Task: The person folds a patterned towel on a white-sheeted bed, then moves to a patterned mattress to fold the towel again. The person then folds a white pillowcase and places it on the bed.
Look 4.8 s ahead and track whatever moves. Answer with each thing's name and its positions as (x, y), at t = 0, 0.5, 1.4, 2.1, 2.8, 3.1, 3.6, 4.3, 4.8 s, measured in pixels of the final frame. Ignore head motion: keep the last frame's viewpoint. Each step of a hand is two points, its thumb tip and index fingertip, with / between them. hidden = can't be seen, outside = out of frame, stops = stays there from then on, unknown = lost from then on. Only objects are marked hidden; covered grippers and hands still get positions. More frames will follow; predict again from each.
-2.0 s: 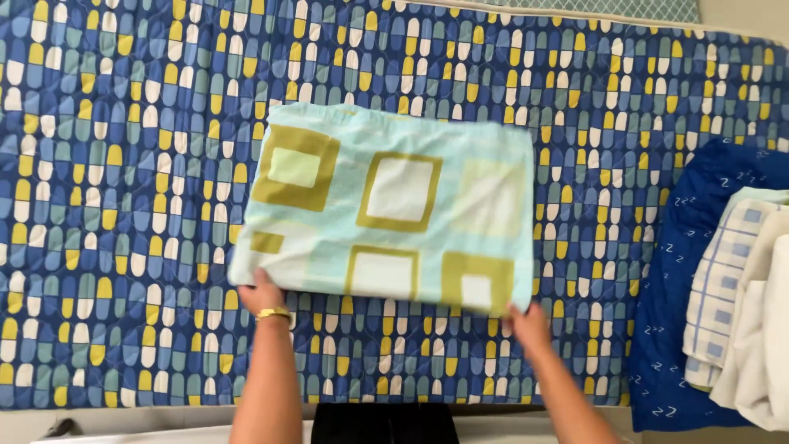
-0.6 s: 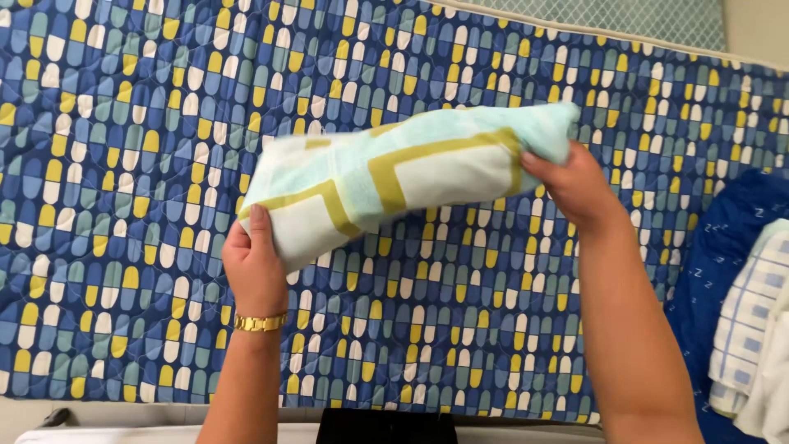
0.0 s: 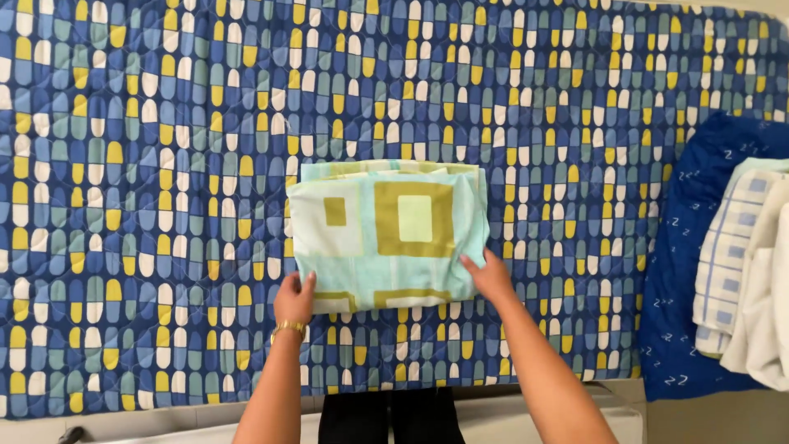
light blue cloth with olive squares: (388, 237) (352, 237) (447, 276) outside (679, 205) (685, 225) stops
left hand: (313, 276)/(305, 279) (267, 268)/(265, 277) (376, 276)/(368, 269) outside (665, 284)/(687, 215) (600, 272)/(628, 211) (623, 299)/(627, 236) outside/(606, 418) outside/(492, 423)
right hand: (459, 257)/(473, 252) (436, 235)/(459, 226) (538, 333)/(540, 313) outside (683, 252)/(747, 223) (642, 246)/(698, 224) (654, 257)/(706, 238) outside outside

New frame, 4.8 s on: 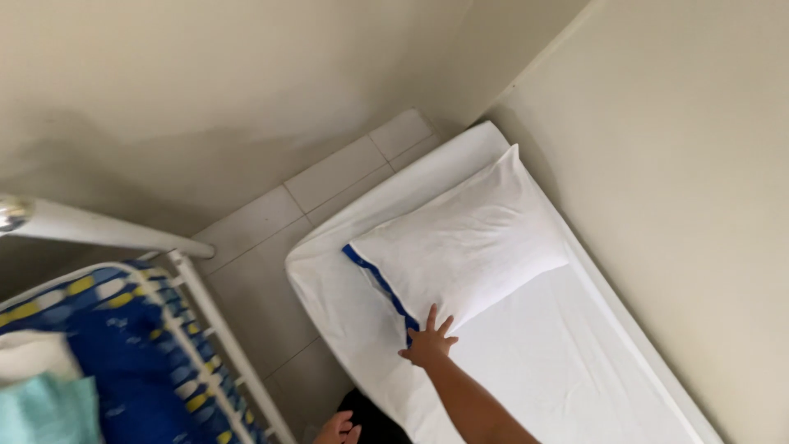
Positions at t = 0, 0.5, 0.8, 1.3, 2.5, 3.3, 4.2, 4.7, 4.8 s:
white pillowcase: (466, 244) (458, 243) (450, 245) (461, 244) (268, 428) outside outside outside outside
dark blue pillow with Z print: (385, 290) (385, 290) (385, 290) (408, 310) outside outside outside outside outside
left hand: (363, 423)/(349, 410) (350, 418)/(344, 407) (338, 427)/(331, 418) (333, 421)/(331, 409) outside outside outside outside outside
right hand: (401, 353)/(411, 329) (427, 300)/(420, 298) (378, 318)/(396, 290) (455, 294)/(446, 288) outside outside outside outside outside

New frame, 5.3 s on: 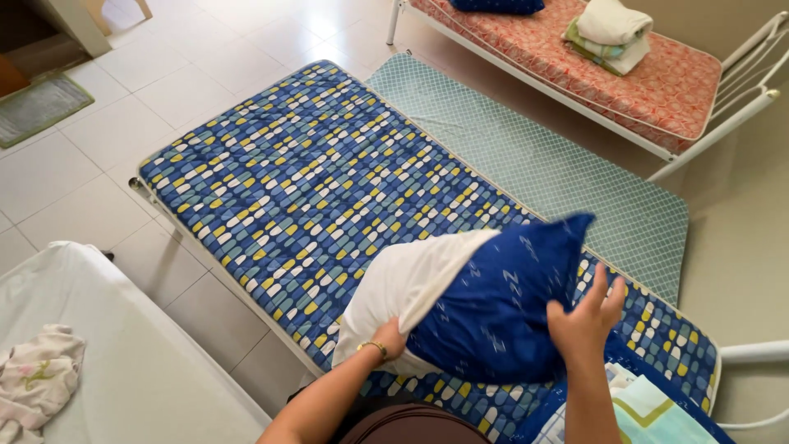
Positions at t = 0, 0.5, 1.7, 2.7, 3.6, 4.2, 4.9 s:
white pillowcase: (394, 290) (399, 319) (370, 307) (351, 325) (330, 315) (308, 350) (341, 326)
dark blue pillow with Z print: (499, 308) (490, 398) (496, 378) (500, 390) (475, 386) (455, 369) (458, 385)
left hand: (404, 332)/(404, 333) (396, 362)/(397, 360) (429, 320)/(420, 317) (420, 309)/(423, 302) (341, 284)/(344, 271) (347, 311)/(346, 316) (340, 310)/(339, 308)
right hand: (558, 303)/(601, 266) (479, 337)/(481, 335) (468, 314)/(491, 301) (445, 337)/(470, 316) (460, 374)/(450, 371) (475, 376)/(467, 381) (424, 345)/(420, 349)

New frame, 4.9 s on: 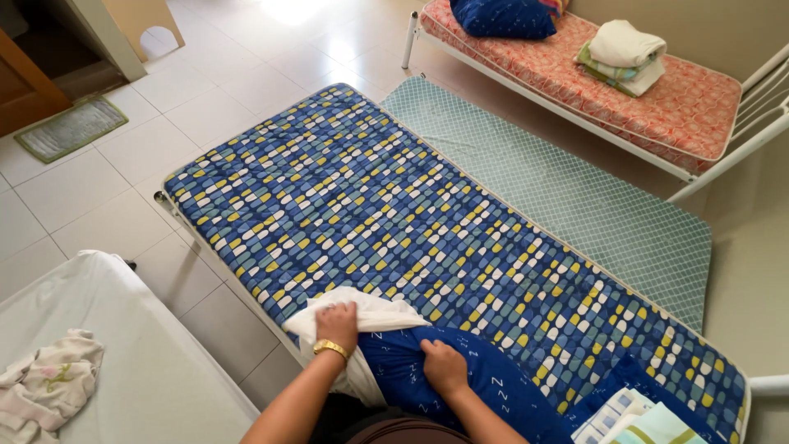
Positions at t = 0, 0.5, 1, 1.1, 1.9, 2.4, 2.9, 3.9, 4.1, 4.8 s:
white pillowcase: (351, 327) (358, 323) (360, 320) (367, 313) (337, 299) (363, 256) (448, 291) (435, 307) (441, 308) (430, 316)
dark blue pillow with Z print: (459, 380) (454, 380) (459, 374) (464, 374) (449, 343) (449, 359) (430, 365) stops
left hand: (351, 311)/(350, 309) (332, 327)/(333, 323) (381, 325)/(372, 320) (389, 327)/(385, 322) (317, 269)/(311, 267) (366, 243)/(360, 222) (431, 306)/(412, 275) (411, 273)/(411, 247) (405, 269)/(411, 254) (381, 293)/(373, 272)
right hand: (432, 350)/(428, 353) (485, 355)/(482, 357) (441, 340)/(444, 325) (404, 346)/(413, 316) (496, 355)/(486, 371) (426, 330)/(424, 332) (489, 277)/(460, 268) (387, 360)/(401, 324) (393, 334)/(385, 321) (508, 349)/(501, 335)

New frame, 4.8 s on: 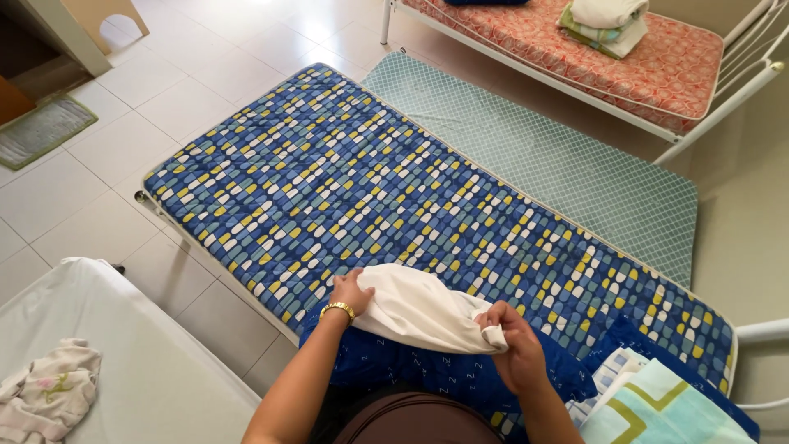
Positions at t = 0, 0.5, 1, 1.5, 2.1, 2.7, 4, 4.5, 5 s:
white pillowcase: (422, 311) (417, 310) (414, 311) (421, 238) (411, 290) (411, 301) (432, 317) (446, 334) (438, 321)
left hand: (370, 291)/(360, 270) (321, 290)/(333, 278) (321, 275)/(324, 278) (309, 205)/(320, 198) (334, 257)/(341, 252) (420, 331)/(406, 317) (407, 321)/(407, 319) (399, 300)/(400, 294) (428, 338)/(425, 324)
right hand: (502, 339)/(494, 326) (509, 332)/(501, 316) (443, 355)/(462, 314) (527, 223)/(533, 193) (497, 315)/(492, 306) (418, 333)/(415, 327) (488, 311)/(477, 308) (465, 332)/(473, 293) (460, 329)/(457, 325)

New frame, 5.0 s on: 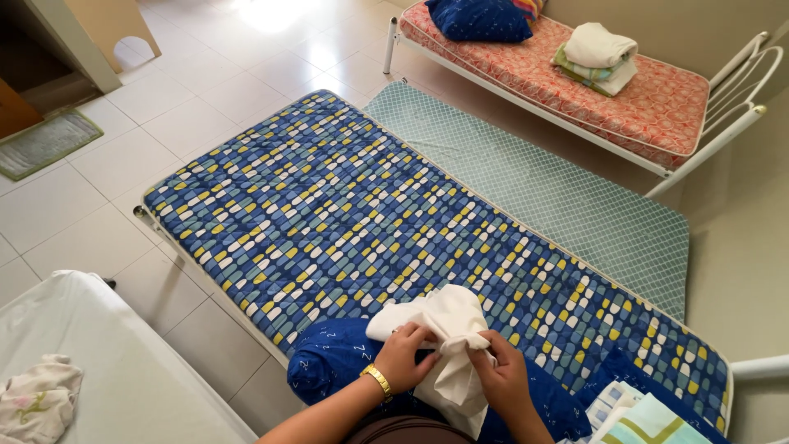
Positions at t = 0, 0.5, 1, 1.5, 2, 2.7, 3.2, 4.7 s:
white pillowcase: (446, 339) (449, 341) (457, 346) (475, 286) (454, 336) (453, 329) (443, 328) (453, 280)
left hand: (436, 357)/(434, 342) (405, 346)/(402, 326) (394, 337)/(389, 320) (362, 250)/(364, 248) (421, 367)/(421, 351) (404, 345)/(413, 341) (442, 370)/(436, 357) (410, 220)/(405, 219)
right hand: (469, 348)/(466, 344) (479, 357)/(473, 348) (502, 356)/(493, 349) (571, 235)/(567, 243) (472, 359)/(467, 360) (459, 355)/(453, 349) (448, 362)/(445, 357) (536, 322)/(532, 304)

